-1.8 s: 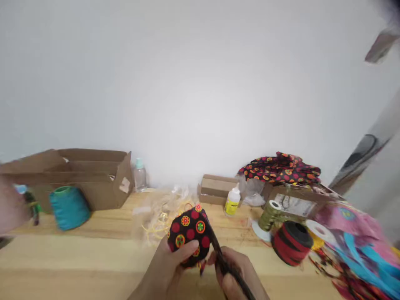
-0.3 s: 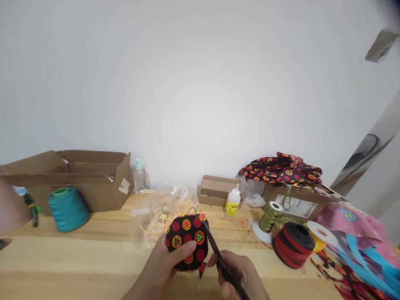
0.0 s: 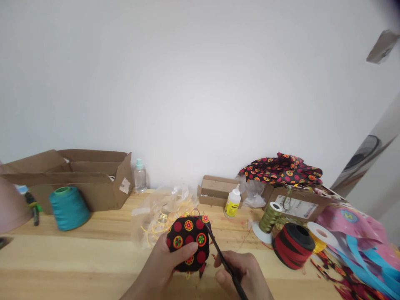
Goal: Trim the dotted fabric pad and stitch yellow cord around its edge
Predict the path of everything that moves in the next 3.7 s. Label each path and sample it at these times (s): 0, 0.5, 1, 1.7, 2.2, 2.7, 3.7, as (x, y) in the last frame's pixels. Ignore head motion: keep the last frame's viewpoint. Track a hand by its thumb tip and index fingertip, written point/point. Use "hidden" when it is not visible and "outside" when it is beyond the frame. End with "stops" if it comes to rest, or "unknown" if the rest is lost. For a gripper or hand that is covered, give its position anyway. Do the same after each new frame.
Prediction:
black dotted fabric pad: (189, 243) (185, 244) (184, 243) (187, 247) (190, 251) (189, 254) (185, 263)
black scissors: (224, 262) (225, 263) (219, 266) (221, 258) hidden hidden (228, 273)
left hand: (200, 242)/(198, 235) (196, 246)/(196, 232) (194, 244)/(193, 229) (196, 248)/(199, 231) (197, 255)/(198, 234) (195, 259)/(199, 235) (196, 247)/(196, 241)
right hand: (212, 277)/(215, 272) (225, 299)/(214, 273) outside/(209, 268) (222, 269)/(214, 277) unknown

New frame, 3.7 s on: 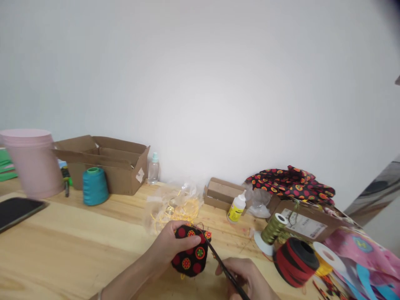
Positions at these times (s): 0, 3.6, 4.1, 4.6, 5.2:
black dotted fabric pad: (190, 251) (195, 255) (186, 236) (195, 250) (195, 252)
black scissors: (227, 272) (230, 266) (244, 256) (232, 269) (233, 271)
left hand: (201, 239)/(200, 234) (207, 244)/(204, 233) (192, 224)/(193, 218) (204, 243)/(202, 232) (206, 244)/(203, 234)
right hand: (227, 298)/(222, 268) (227, 275)/(222, 270) (259, 250)/(230, 265) (229, 283)/(225, 269) (223, 287)/(223, 278)

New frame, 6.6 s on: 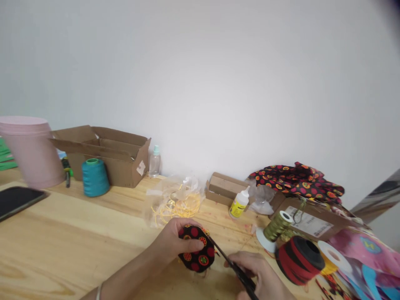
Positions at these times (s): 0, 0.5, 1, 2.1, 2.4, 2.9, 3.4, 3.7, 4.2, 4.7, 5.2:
black dotted fabric pad: (196, 248) (195, 246) (198, 248) (201, 249) (202, 249) (202, 250) (201, 247) (211, 259) (209, 269) (200, 239) (203, 246)
black scissors: (235, 268) (240, 262) (236, 269) (233, 267) (235, 269) (237, 269) (243, 260) (243, 270) (252, 259) (249, 246) (239, 257)
left hand: (206, 247)/(205, 236) (206, 244)/(205, 234) (207, 246)/(206, 236) (208, 244)/(205, 233) (209, 244)/(206, 233) (208, 246)/(205, 234) (208, 244)/(206, 232) (222, 270)/(224, 253) (215, 261)/(221, 245) (208, 236)/(206, 224) (210, 238)/(205, 229)
right hand: (236, 297)/(231, 261) (230, 274)/(230, 255) (223, 282)/(235, 282) (221, 279)/(230, 279) (221, 277)/(227, 276) (226, 272)/(235, 275) (227, 264)/(228, 248) (227, 266)/(227, 258) (234, 262)/(236, 243) (257, 264)/(235, 237) (232, 267)/(231, 243)

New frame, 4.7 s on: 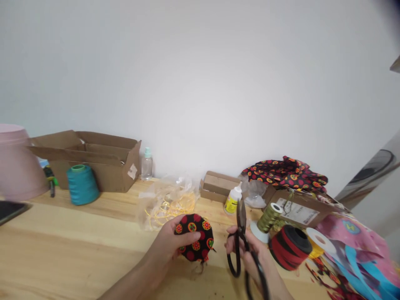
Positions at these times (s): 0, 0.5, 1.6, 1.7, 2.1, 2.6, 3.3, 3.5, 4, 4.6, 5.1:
black dotted fabric pad: (194, 238) (197, 244) (192, 252) (192, 254) (191, 254) (190, 253) (189, 255) (190, 256) (190, 256) (190, 257) (193, 252)
black scissors: (242, 239) (233, 250) (231, 256) (231, 257) (231, 257) (230, 260) (230, 257) (231, 258) (230, 258) (230, 257) (244, 244)
left hand: (203, 233)/(200, 222) (204, 235)/(199, 227) (205, 236)/(202, 240) (205, 237)/(202, 240) (206, 237)/(203, 241) (205, 237)/(199, 242) (204, 239)/(199, 243) (204, 241)/(202, 241) stops
right hand: (249, 255)/(228, 232) (227, 261)/(226, 238) (228, 265)/(226, 252) (227, 265)/(226, 252) (229, 262)/(227, 252) (222, 291)/(227, 268) (227, 269)/(226, 254) (228, 266)/(226, 255) (227, 266)/(226, 253) (229, 262)/(226, 252) (232, 244)/(231, 235)

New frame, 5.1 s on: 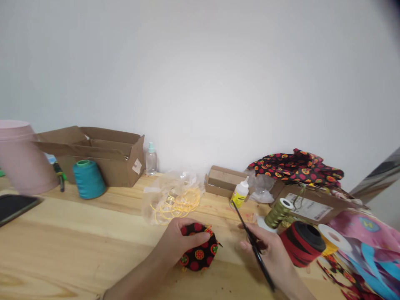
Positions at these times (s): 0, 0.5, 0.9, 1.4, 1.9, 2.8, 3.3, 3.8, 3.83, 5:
black dotted fabric pad: (199, 247) (203, 239) (197, 244) (198, 248) (198, 251) (203, 242) (207, 239) (211, 243) (211, 244) (200, 248)
black scissors: (252, 240) (247, 247) (245, 250) (238, 251) (238, 253) (256, 242) (253, 243) (248, 246) (248, 246) (240, 249)
left hand: (212, 235)/(210, 237) (213, 243)/(215, 237) (210, 232)/(207, 232) (210, 235)/(209, 234) (211, 238)/(210, 236) (214, 239)/(214, 237) (212, 248)/(222, 246) (216, 255)/(229, 252) (216, 255)/(230, 251) (215, 234)/(211, 234)
right hand: (239, 240)/(238, 230) (235, 260)/(233, 235) (239, 273)/(232, 240) (235, 254)/(233, 244) (236, 256)/(234, 246) (241, 242)/(242, 241) (238, 236)/(237, 230) (234, 256)/(235, 224) (234, 260)/(235, 225) (236, 259)/(234, 248)

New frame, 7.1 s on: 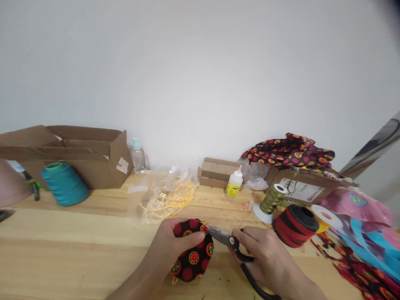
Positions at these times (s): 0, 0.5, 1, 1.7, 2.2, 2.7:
black dotted fabric pad: (193, 250) (192, 251) (193, 252) (194, 250) (195, 249) (196, 238)
black scissors: (236, 244) (236, 245) (237, 243) (244, 237) (244, 234) (245, 232)
left hand: (207, 234)/(205, 232) (207, 234)/(205, 233) (209, 235)/(207, 233) (209, 234)/(205, 236) (209, 230)/(206, 228) (208, 239)/(215, 235)
right hand: (238, 246)/(231, 240) (245, 245)/(233, 241) (238, 243)/(233, 244) (232, 238)/(232, 237) (245, 233)/(229, 229) (247, 239)/(229, 227)

